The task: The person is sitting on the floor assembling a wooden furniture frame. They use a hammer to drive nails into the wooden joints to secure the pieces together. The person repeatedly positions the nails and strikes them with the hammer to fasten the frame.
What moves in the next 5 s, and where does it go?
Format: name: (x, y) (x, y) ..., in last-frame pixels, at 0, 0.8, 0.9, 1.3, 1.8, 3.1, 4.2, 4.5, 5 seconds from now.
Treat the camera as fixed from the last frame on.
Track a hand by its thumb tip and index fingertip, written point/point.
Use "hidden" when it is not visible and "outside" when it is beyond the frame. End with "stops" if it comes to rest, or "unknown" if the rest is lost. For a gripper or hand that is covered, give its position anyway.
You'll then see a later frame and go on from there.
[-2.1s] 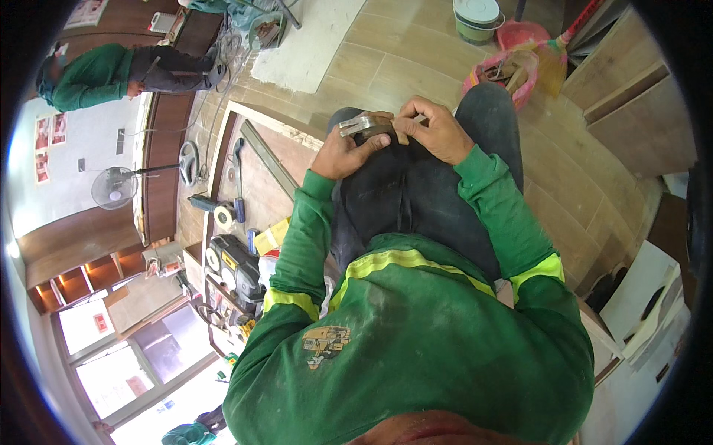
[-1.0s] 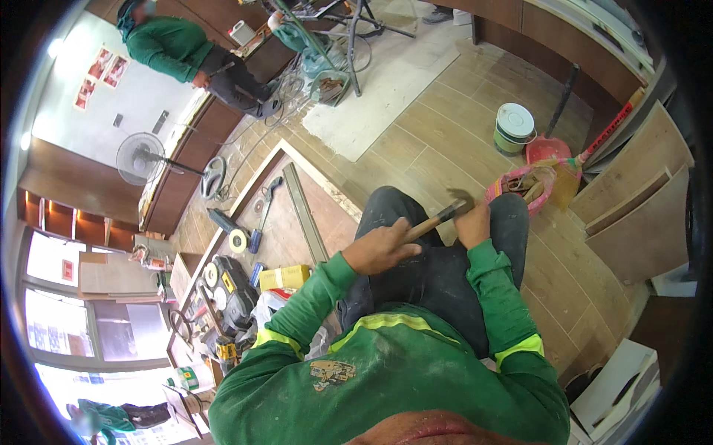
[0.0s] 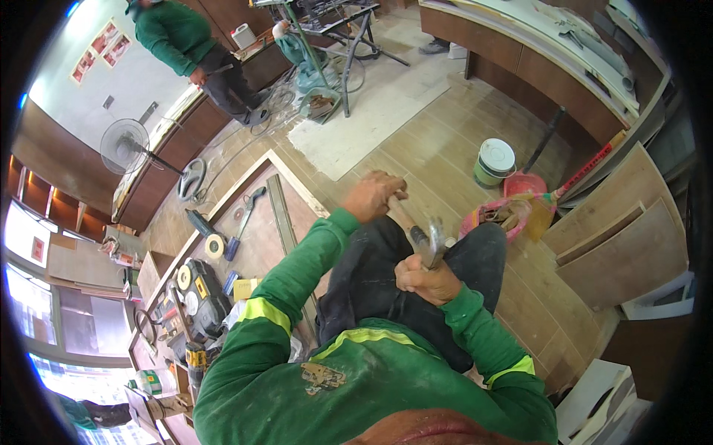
claw hammer with wooden handle: (412, 228) (440, 202) (419, 211) (480, 207) (495, 185) (478, 229) (462, 217) (458, 234) (461, 208)
left hand: (400, 199)/(398, 190) (470, 229)/(452, 162) (448, 184)/(439, 144) (460, 211)/(452, 207) (514, 210)/(513, 193) (454, 239)/(446, 250) (452, 225)/(454, 210) (447, 228)/(458, 219) (458, 221)/(454, 208)
right hand: (405, 278)/(418, 278) (413, 253)/(417, 250) (420, 253)/(425, 250) (509, 198)/(515, 195) (441, 237)/(444, 235) (513, 202)/(515, 195) (482, 232)/(484, 229) (461, 266)/(468, 272) (511, 217)/(483, 219)

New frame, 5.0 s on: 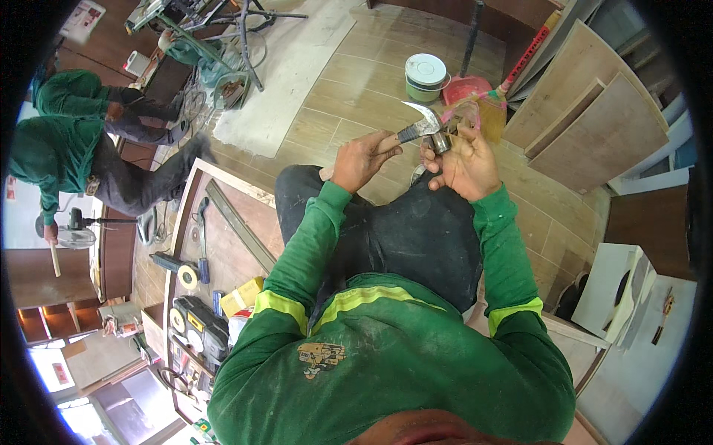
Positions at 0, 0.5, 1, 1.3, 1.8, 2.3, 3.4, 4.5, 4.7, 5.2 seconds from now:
claw hammer with wooden handle: (401, 136) (386, 149) (388, 159) (411, 168) (397, 166) (414, 167) (376, 165) (373, 171) (380, 170) (401, 171)
small folded piece of sandpaper: (450, 133) (431, 163) (434, 171) (420, 199) (432, 189) hidden (421, 170) (401, 187) (407, 189) (423, 193)
left hand: (402, 151)/(394, 138) (384, 155)/(384, 142) (390, 165)/(395, 151) (401, 174)/(411, 159) (383, 169)/(389, 154) (397, 170)/(406, 156) (374, 169)/(379, 157) (366, 173)/(382, 154) (374, 174)/(386, 154) (391, 175)/(406, 155)
right hand: (458, 128)/(428, 140) (440, 152)/(421, 161) (423, 173)/(423, 182) (429, 181)/(418, 209) (414, 186)/(418, 206) (425, 184)/(438, 208) (410, 172)/(411, 170) (406, 177)/(403, 202) (412, 177)/(411, 200) (424, 182)/(420, 208)

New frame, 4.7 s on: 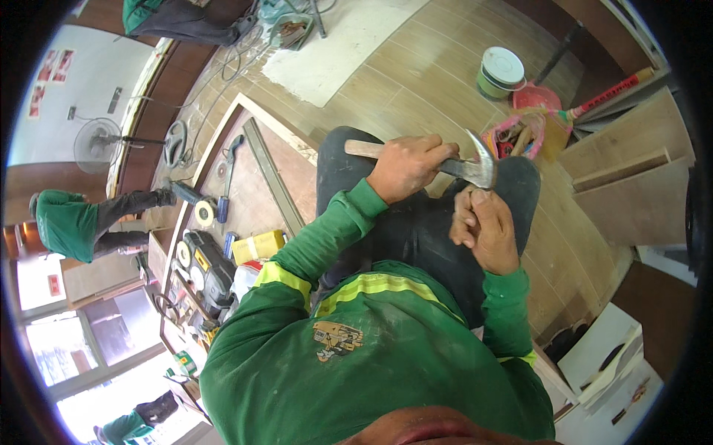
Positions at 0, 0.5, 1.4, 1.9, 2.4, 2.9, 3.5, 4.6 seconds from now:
claw hammer with wooden handle: (441, 165) (465, 174) (451, 161) (441, 154) (441, 154) (442, 144) (442, 128) (419, 122)
small folded piece of sandpaper: (470, 200) (486, 212) (495, 197) (490, 186) (488, 184) (488, 175) (495, 125) (456, 124)
left hand: (433, 166)/(453, 150) (451, 174)/(476, 160) (446, 163)/(464, 150) (435, 152)/(449, 141) (435, 154)/(447, 140) (433, 148)/(446, 133) (463, 146)/(454, 118) (429, 128)/(428, 131)
right hand: (478, 189)/(468, 211) (490, 201)/(477, 227) (481, 195)/(478, 206) (467, 182)/(463, 193) (468, 184)/(465, 199) (472, 170)/(473, 179) (491, 128)/(478, 123) (457, 131)/(453, 112)

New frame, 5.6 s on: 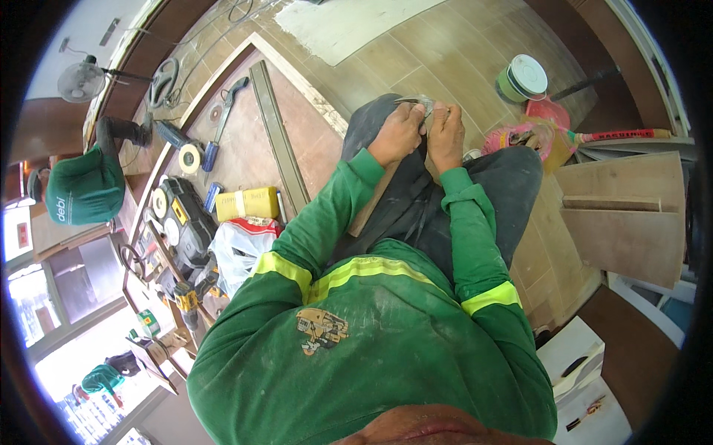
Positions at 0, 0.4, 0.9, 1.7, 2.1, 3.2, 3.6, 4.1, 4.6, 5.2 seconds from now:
claw hammer with wooden handle: (403, 131) (408, 130) (414, 126) (313, 118) (324, 132) (332, 168) (332, 168) (329, 137) (332, 133) (336, 131)
small folded piece of sandpaper: (430, 120) (437, 120) (437, 121) (387, 88) (361, 73) (342, 102) (335, 104) hidden hidden hidden
left hand: (422, 105)/(422, 123) (430, 114)/(421, 118) (430, 118)/(417, 117) (314, 94)/(321, 103) (328, 116)/(324, 123) (335, 102)/(335, 96) (328, 107)/(332, 102) (339, 133)/(331, 133) (343, 127)/(334, 129) (346, 126)/(333, 124)
right hand: (438, 103)/(442, 110) (445, 103)/(440, 117) (443, 103)/(433, 111) (403, 65)/(403, 65) (350, 79)/(361, 70) (340, 104)/(349, 103) (340, 103)/(344, 106) (349, 98)/(353, 98) (354, 106)/(360, 104) (356, 122)/(353, 103)

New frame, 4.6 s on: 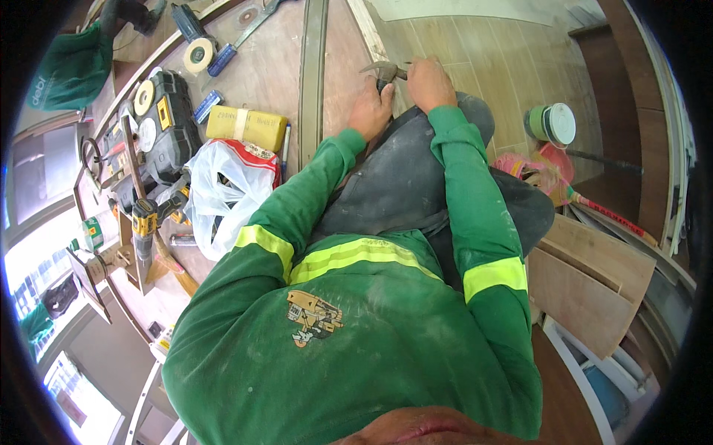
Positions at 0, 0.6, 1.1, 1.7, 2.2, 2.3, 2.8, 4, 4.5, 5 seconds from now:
right hand: (409, 73)/(413, 73) (402, 88)/(406, 68) (401, 85)/(406, 62) (399, 85)/(403, 63) (396, 83)/(402, 61) (399, 81)/(404, 61) (427, 68)/(435, 62) (408, 80)/(410, 66) (410, 82)/(408, 66) (408, 83)/(410, 72)

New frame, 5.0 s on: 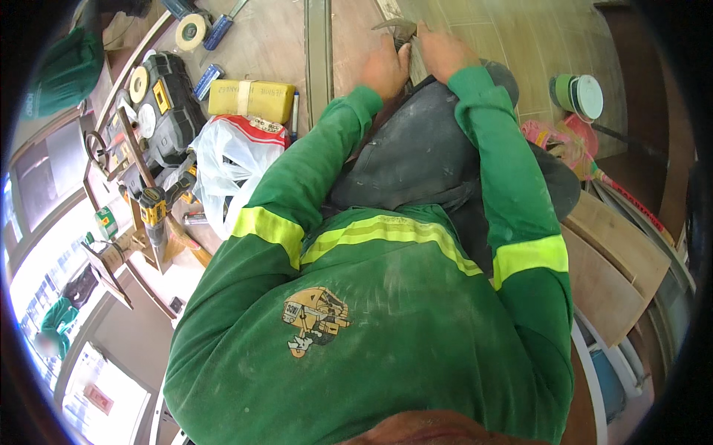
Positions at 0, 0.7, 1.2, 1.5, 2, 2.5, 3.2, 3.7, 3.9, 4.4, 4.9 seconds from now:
small folded piece of sandpaper: hidden hidden hidden (420, 35) (450, 18) (464, 8) (442, 28) (421, 34) (420, 34) hidden hidden
right hand: (427, 43)/(428, 31) (428, 47)/(423, 27) (417, 43)/(421, 29) (412, 46)/(415, 40) (458, 21)/(459, 19) (448, 5)/(451, 6) (438, 7)/(437, 8) (423, 19)/(425, 29) (422, 20)/(423, 33) (418, 19)/(420, 37) (419, 17)/(416, 37)

